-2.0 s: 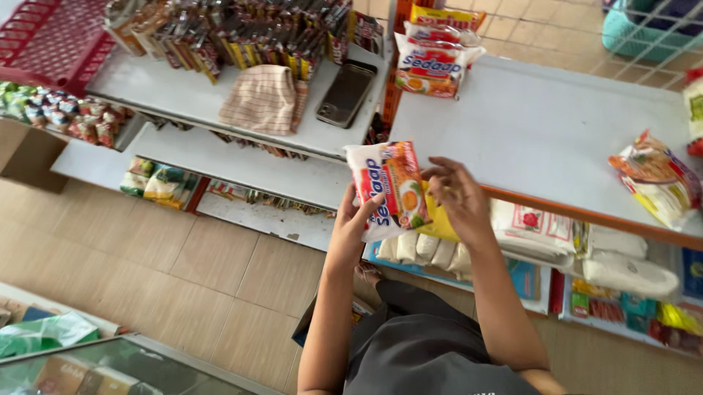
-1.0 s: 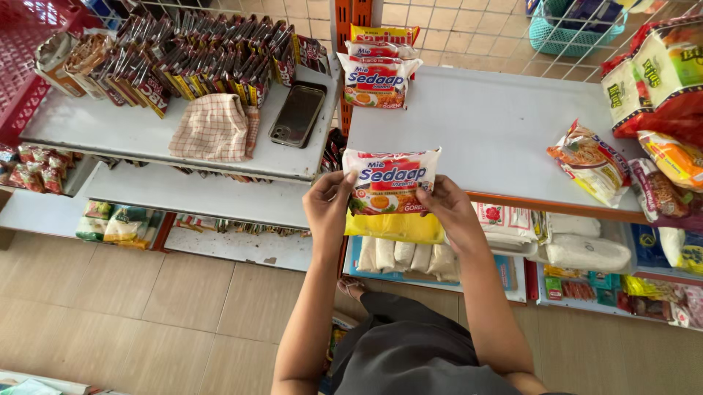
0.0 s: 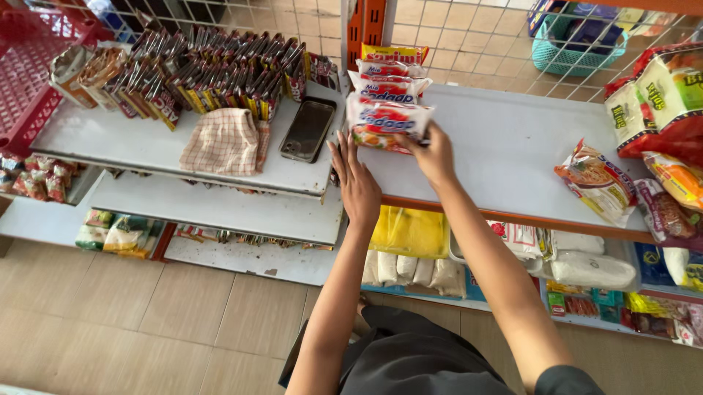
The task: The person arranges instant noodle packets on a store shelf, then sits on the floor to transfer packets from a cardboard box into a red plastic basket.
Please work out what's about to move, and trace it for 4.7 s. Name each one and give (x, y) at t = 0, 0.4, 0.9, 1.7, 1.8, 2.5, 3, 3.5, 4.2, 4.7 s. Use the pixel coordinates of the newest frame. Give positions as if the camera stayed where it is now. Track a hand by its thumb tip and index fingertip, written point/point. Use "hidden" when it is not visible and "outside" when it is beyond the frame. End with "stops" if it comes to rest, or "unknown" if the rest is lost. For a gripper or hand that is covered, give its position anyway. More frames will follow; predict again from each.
white Mie Sedaap Goreng noodle packet: (388, 123) (379, 115) (379, 115) (380, 103) stops
white Mie Sedaap Goreng noodle packet: hidden hidden hidden outside outside outside outside outside (636, 254) (530, 255)
red and cream Mie Sedaap noodle packet: (598, 182) (598, 182) (598, 182) (598, 182) (598, 182) (598, 182) (598, 182) (598, 182) (598, 182) (568, 159)
left hand: (361, 165)/(350, 136) (362, 163)/(351, 136) (362, 163)/(355, 135) (451, 189)/(450, 160) (492, 203)/(489, 174) (651, 234)/(651, 206) (641, 237)/(640, 214) (684, 238)/(674, 219) (651, 254)/(626, 245) (544, 263)/(526, 254)
right hand: (397, 137)/(409, 126) (389, 125)/(410, 110) (391, 122)/(409, 104) (585, 226)/(584, 219) (614, 229)/(613, 222) outside outside outside outside (571, 208)/(592, 170)

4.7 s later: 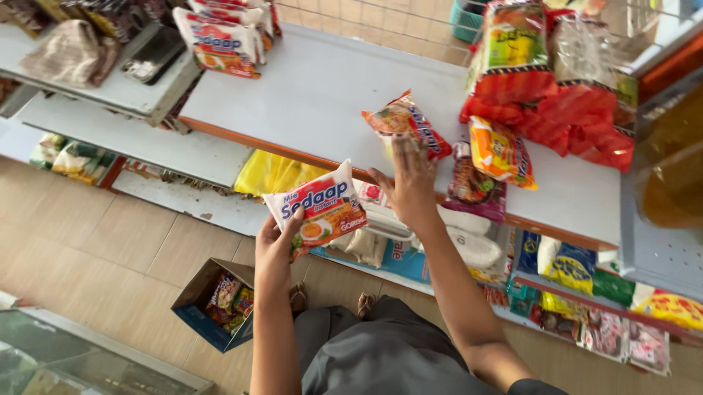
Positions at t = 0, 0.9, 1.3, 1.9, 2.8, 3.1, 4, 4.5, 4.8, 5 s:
white Mie Sedaap Goreng noodle packet: (317, 210) (218, 194) (174, 171) (134, 161) (138, 173) (132, 175) (99, 170) (105, 173) (111, 173) (116, 175)
red and cream Mie Sedaap noodle packet: (405, 126) (344, 127) (313, 99) (234, 55) (213, 50) (221, 50) (246, 55) (216, 55) (231, 57) (237, 54)
left hand: (298, 213)/(300, 205) (198, 204)/(207, 196) (148, 178)/(160, 173) (110, 168)/(120, 158) (117, 178)/(129, 167) (111, 181)/(122, 170) (80, 177)/(94, 168) (90, 181)/(103, 171) (97, 180)/(110, 170) (102, 182)/(115, 170)
right hand: (370, 172)/(398, 135) (332, 132)/(378, 107) (291, 108)/(336, 68) (214, 69)/(251, 27) (202, 68)/(229, 25) (211, 68)/(239, 24) (194, 69)/(192, 43) (176, 68)/outside (197, 73)/(206, 6) (206, 71)/(214, 5)

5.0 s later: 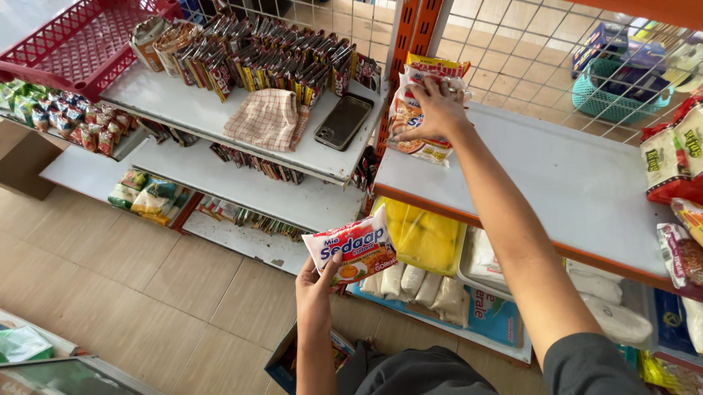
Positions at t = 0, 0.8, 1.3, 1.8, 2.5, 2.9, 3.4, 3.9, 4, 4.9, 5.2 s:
white Mie Sedaap Goreng noodle packet: (351, 249) (352, 258) (366, 268) (356, 247) (423, 148) (420, 146) (427, 140) stops
orange-yellow Mie Sedaap noodle packet: (690, 218) (690, 218) (690, 218) (690, 218) (690, 218) (690, 218) (690, 218) (690, 218) (690, 218) (514, 269) (474, 255)
left hand: (337, 256)/(336, 242) (338, 265)/(337, 251) (350, 274)/(348, 261) (340, 255)/(340, 245) (370, 264)/(372, 243) (384, 275)/(390, 256) (458, 243)/(466, 233) (579, 262)/(588, 259) (583, 264)/(592, 260) (514, 263)/(511, 252) (474, 267)/(455, 238)
right hand: (397, 143)/(409, 86) (416, 144)/(483, 111) (421, 149)/(456, 124) (384, 250)/(380, 222) (432, 157)/(445, 146) (430, 157)/(451, 143) (570, 232)/(587, 218) outside outside (576, 329)/(594, 294) (533, 273)/(530, 254)

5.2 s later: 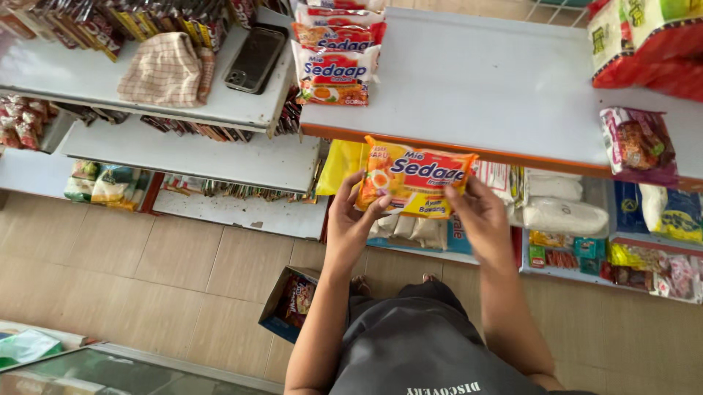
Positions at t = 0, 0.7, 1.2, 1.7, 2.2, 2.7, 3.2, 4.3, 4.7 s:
orange-yellow Mie Sedaap noodle packet: (416, 179) (375, 172) (337, 85) (337, 91) (335, 90) (330, 83) (319, 110) (319, 110) hidden
left hand: (386, 197)/(370, 170) (319, 177)/(328, 169) (299, 183)/(305, 168) (304, 192)/(313, 181) (315, 196)/(326, 185) (313, 197)/(323, 187) (277, 240)/(275, 224) (311, 386)/(289, 383) (336, 347)/(323, 348)
right hand: (450, 190)/(450, 171) (379, 185)/(385, 170) (332, 93)/(352, 76) (337, 100)/(360, 84) (332, 102)/(379, 57) (330, 101)/(376, 58) (324, 170)/(340, 141) (301, 370)/(288, 348) (330, 317)/(321, 305)

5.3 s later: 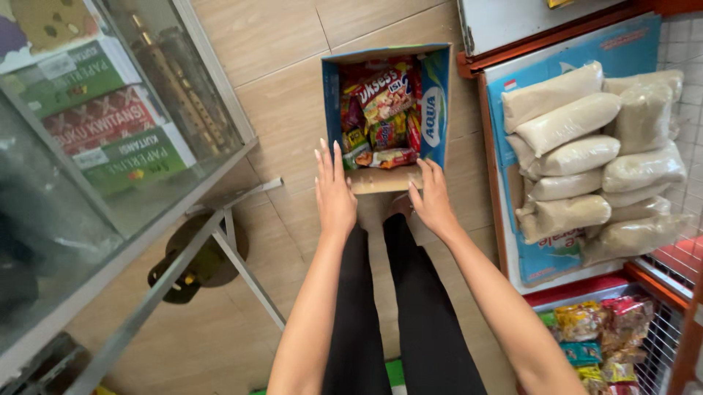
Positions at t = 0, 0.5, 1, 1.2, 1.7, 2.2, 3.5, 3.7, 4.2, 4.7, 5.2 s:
yellow Sukses's noodle packet: (383, 93) (396, 87) (401, 118) (390, 146) (349, 170) (308, 178) (317, 162) (318, 161) (325, 164) stops
bunch of white and orange noodle packets: hidden hidden hidden hidden hidden hidden hidden hidden (371, 103) (370, 106) (360, 113)
left hand: (346, 181)/(334, 144) (356, 179)/(346, 139) (347, 180)/(343, 139) (380, 196)/(357, 153) (356, 192)/(326, 175) (321, 198)/(287, 192) (329, 187)/(296, 175) (331, 187)/(294, 174) (334, 188)/(298, 174) stops
right hand: (410, 184)/(420, 159) (380, 129)/(369, 81) (413, 149)/(424, 130) (406, 174)/(412, 157) (387, 188)/(390, 174) (395, 142)/(381, 98) (372, 129)/(349, 114) (373, 125)/(353, 114) (380, 144)/(357, 120) (377, 140)/(357, 121) (373, 156)/(357, 128)

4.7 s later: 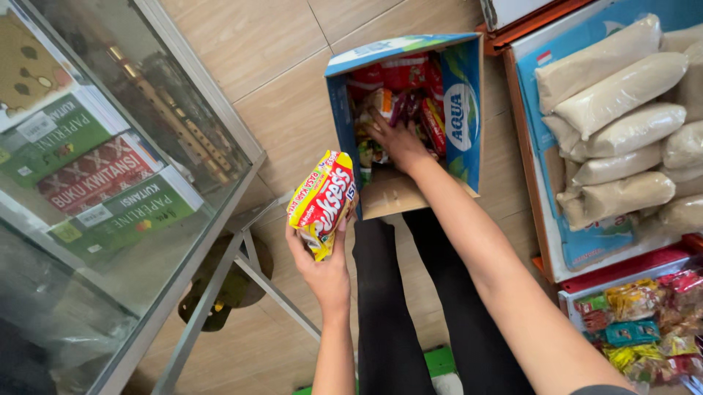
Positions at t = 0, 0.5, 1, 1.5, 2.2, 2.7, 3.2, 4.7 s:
yellow Sukses's noodle packet: (323, 203) (324, 200) (321, 210) (304, 278) hidden hidden hidden hidden
bunch of white and orange noodle packets: (381, 108) (370, 118) (379, 129) (468, 216) hidden hidden hidden hidden
left hand: (343, 221)/(297, 207) (343, 220)/(302, 208) (340, 228)/(295, 215) (327, 294)/(270, 267) unknown
right hand: (392, 145)/(367, 126) (390, 165)/(368, 136) (397, 169)/(374, 148) (430, 274)/(465, 245) unknown

